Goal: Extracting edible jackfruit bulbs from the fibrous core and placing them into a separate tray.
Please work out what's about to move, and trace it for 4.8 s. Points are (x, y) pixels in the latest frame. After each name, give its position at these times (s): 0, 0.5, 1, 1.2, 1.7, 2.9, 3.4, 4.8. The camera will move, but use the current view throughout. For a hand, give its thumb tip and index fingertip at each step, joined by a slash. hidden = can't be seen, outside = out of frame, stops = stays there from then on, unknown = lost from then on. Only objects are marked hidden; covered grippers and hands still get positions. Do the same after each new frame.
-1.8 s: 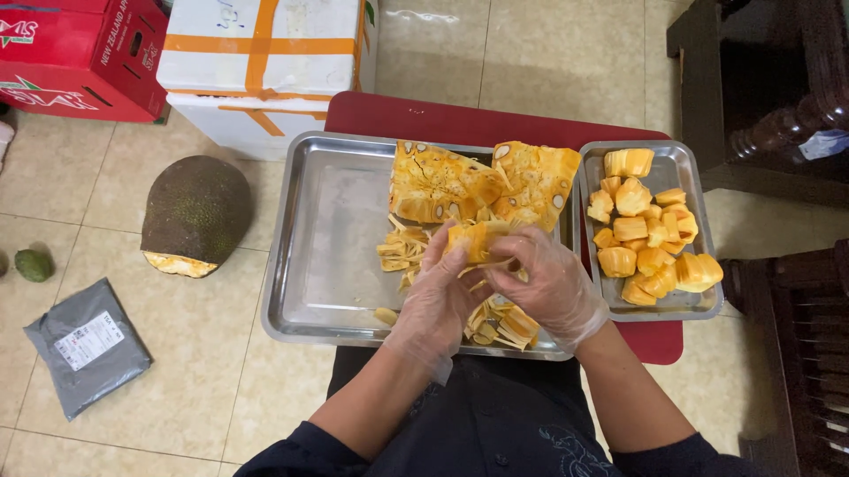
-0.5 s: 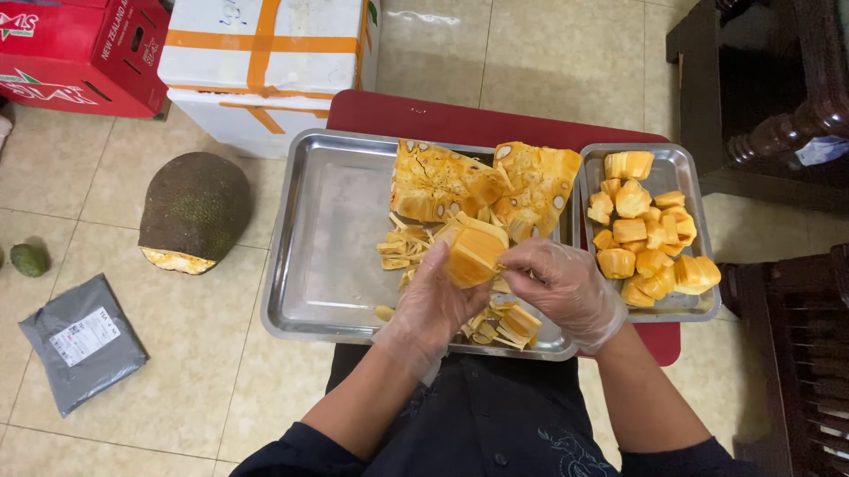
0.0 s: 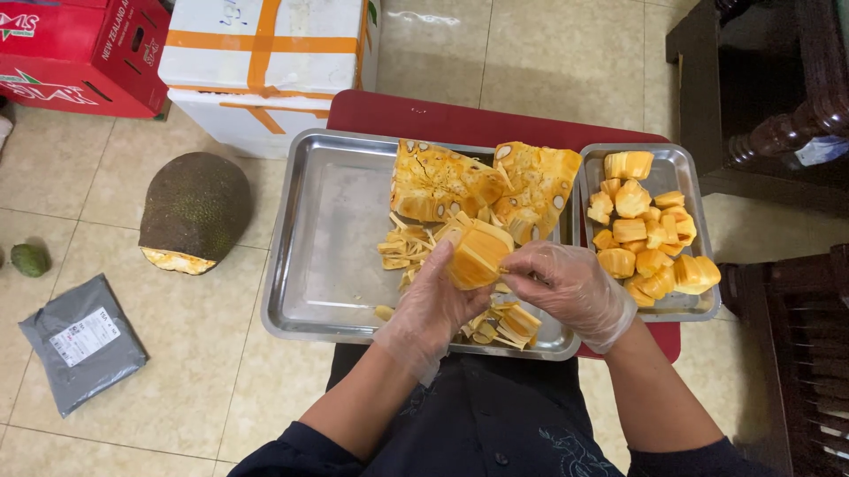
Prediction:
left hand: (446, 236)/(477, 239) (457, 241)/(467, 243) (459, 245)/(464, 250) (458, 244)/(460, 248) (468, 254)/(457, 254) (442, 256)/(461, 232) (460, 267)/(461, 233) (486, 278)/(468, 240)
right hand: (504, 270)/(496, 263) (511, 270)/(504, 269) (507, 281)/(508, 272) (506, 285)/(509, 270) (506, 280)/(512, 282) (509, 258)/(523, 265) (519, 253)/(543, 271) (498, 272)/(505, 282)

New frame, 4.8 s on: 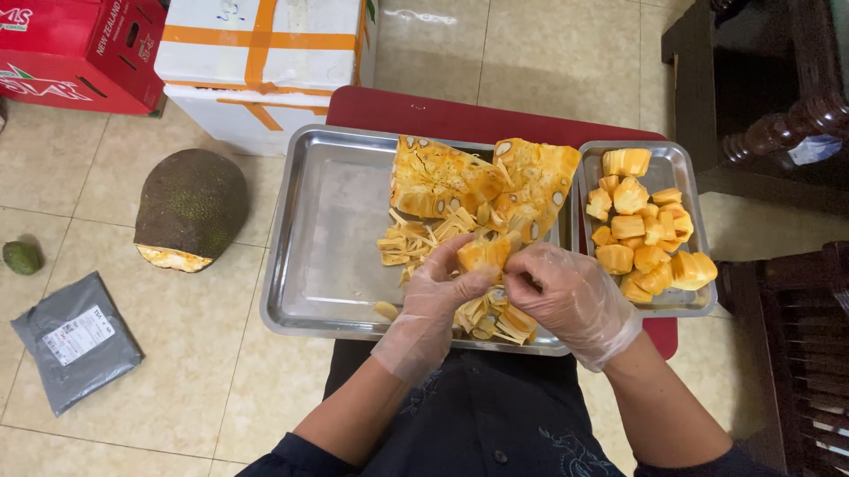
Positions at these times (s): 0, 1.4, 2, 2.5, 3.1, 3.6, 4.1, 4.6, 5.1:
yellow jackfruit bulb: (484, 254) (476, 263) (485, 271) (486, 270) (475, 267) (472, 268) (464, 268) (468, 268) (473, 266)
left hand: (488, 274)/(469, 236) (447, 257)/(475, 255) (456, 261)/(473, 259) (464, 257)/(471, 253) (488, 273)/(476, 245) (479, 277)/(471, 238) (454, 273)/(470, 226) (457, 280)/(460, 235) (474, 289)/(472, 237)
right hand: (500, 268)/(507, 279) (521, 254)/(506, 232) (526, 259)/(506, 240) (519, 272)/(505, 249) (517, 269)/(493, 241) (510, 267)/(508, 244) (507, 268)/(509, 252) (510, 246)/(517, 252) (488, 263)/(503, 269)

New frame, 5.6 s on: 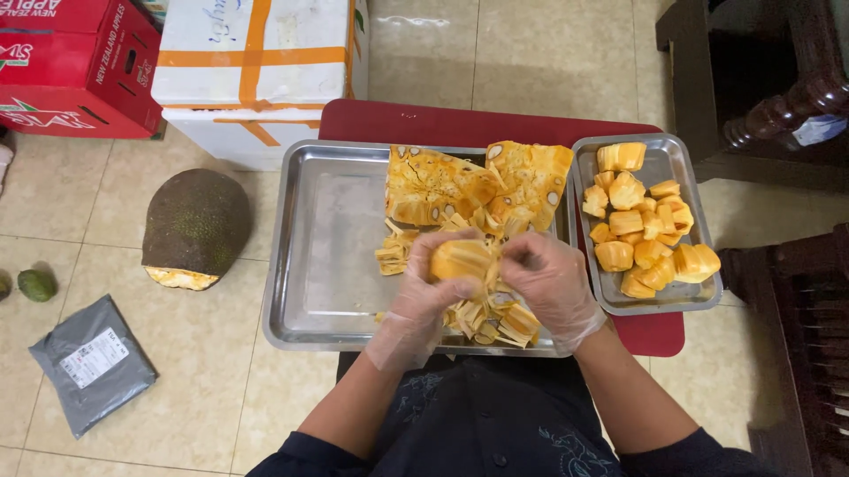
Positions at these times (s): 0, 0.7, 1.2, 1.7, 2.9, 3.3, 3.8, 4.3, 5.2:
yellow jackfruit bulb: (462, 264) (466, 268) (470, 272) (469, 271) (460, 284) (462, 293) (466, 296) (467, 296) (474, 302)
left hand: (483, 289)/(457, 237) (503, 288)/(470, 234) (503, 296)/(476, 241) (506, 303)/(477, 244) (449, 295)/(455, 251) (453, 310)/(469, 262) (457, 321)/(479, 270) (469, 326)/(486, 275) (482, 331)/(486, 224)
right hand: (492, 264)/(494, 260) (488, 263)/(491, 261) (486, 258)/(493, 266) (502, 254)/(501, 253) (492, 268)/(477, 259) (501, 285)/(489, 276) (508, 291)/(497, 281) (495, 283)/(490, 285) (501, 290)/(510, 301)

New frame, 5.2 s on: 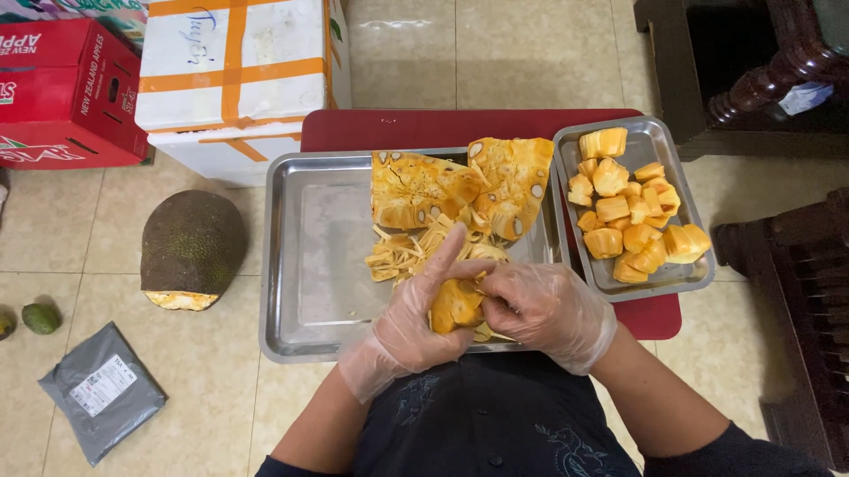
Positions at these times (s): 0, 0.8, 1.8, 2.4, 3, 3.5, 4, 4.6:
yellow jackfruit bulb: (455, 305) (450, 297) (445, 284) (414, 290) (434, 268) stops
left hand: (466, 334)/(460, 227) (469, 323)/(440, 219) (462, 302)/(445, 233) (400, 283)/(415, 243) (405, 232)/(428, 218) (463, 291)/(426, 217) (422, 275)/(420, 215) (420, 270)/(421, 222)
right hand: (482, 291)/(491, 301) (478, 287)/(476, 283) (487, 264)/(483, 262) (491, 255)/(494, 250) (474, 276)/(474, 282) (463, 268)/(473, 274) (466, 279)/(470, 280) (467, 280)/(472, 273)

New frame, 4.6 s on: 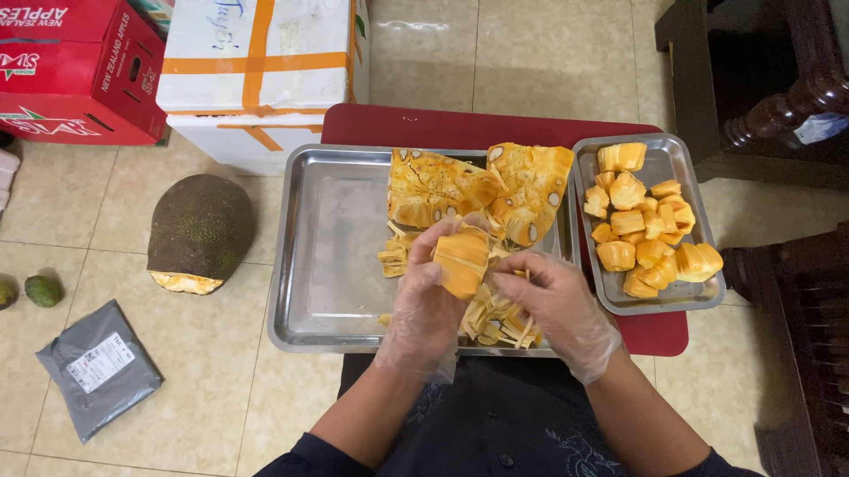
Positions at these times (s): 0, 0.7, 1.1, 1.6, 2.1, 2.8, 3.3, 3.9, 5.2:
yellow jackfruit bulb: (460, 262) (474, 277) (473, 283) (478, 289) (476, 288) (469, 301) (472, 303) (474, 300) (409, 266)
left hand: (446, 267)/(450, 220) (480, 310)/(413, 205) (464, 312)/(422, 207) (474, 311)/(444, 213) (460, 315)/(434, 210) (454, 304)/(487, 229) (453, 306)/(489, 240) (468, 297)/(485, 236) (381, 246)/(437, 212)
right hand: (491, 281)/(495, 275) (524, 271)/(526, 259) (526, 278)/(530, 260) (504, 283)/(504, 281) (510, 289)/(506, 292) (503, 304)/(512, 300) (501, 312)/(505, 302) (507, 291)/(516, 303) (500, 229)/(505, 218)

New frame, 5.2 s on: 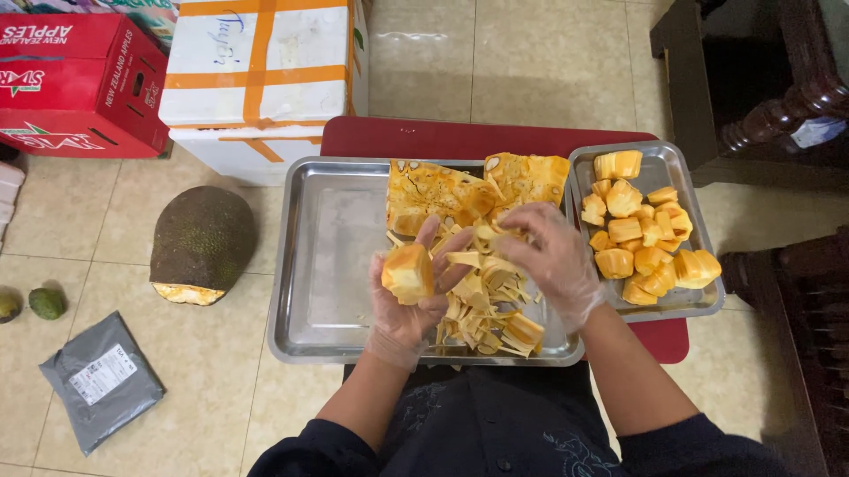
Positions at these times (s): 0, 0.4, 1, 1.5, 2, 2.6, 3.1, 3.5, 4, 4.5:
yellow jackfruit bulb: (407, 273) (414, 272) (414, 260) (419, 249) (434, 244) (530, 248) (692, 187) (660, 179) (652, 179) (652, 179)
left hand: (379, 254)/(435, 220) (387, 251)/(441, 216) (389, 240)/(416, 237) (370, 238)/(411, 218) (378, 237)/(417, 215) (449, 246)/(455, 216) (439, 263)/(438, 235) (406, 270)/(399, 249) (417, 279)/(404, 256) (447, 275)/(436, 253)
right hand: (496, 235)/(502, 225) (477, 257)/(472, 250) (484, 258)/(480, 249) (501, 257)/(482, 247) (483, 269)/(484, 264) (532, 274)/(521, 231) (672, 191)/(691, 185) (637, 185)/(673, 178) (622, 193)/(625, 191) (519, 336)/(521, 316)

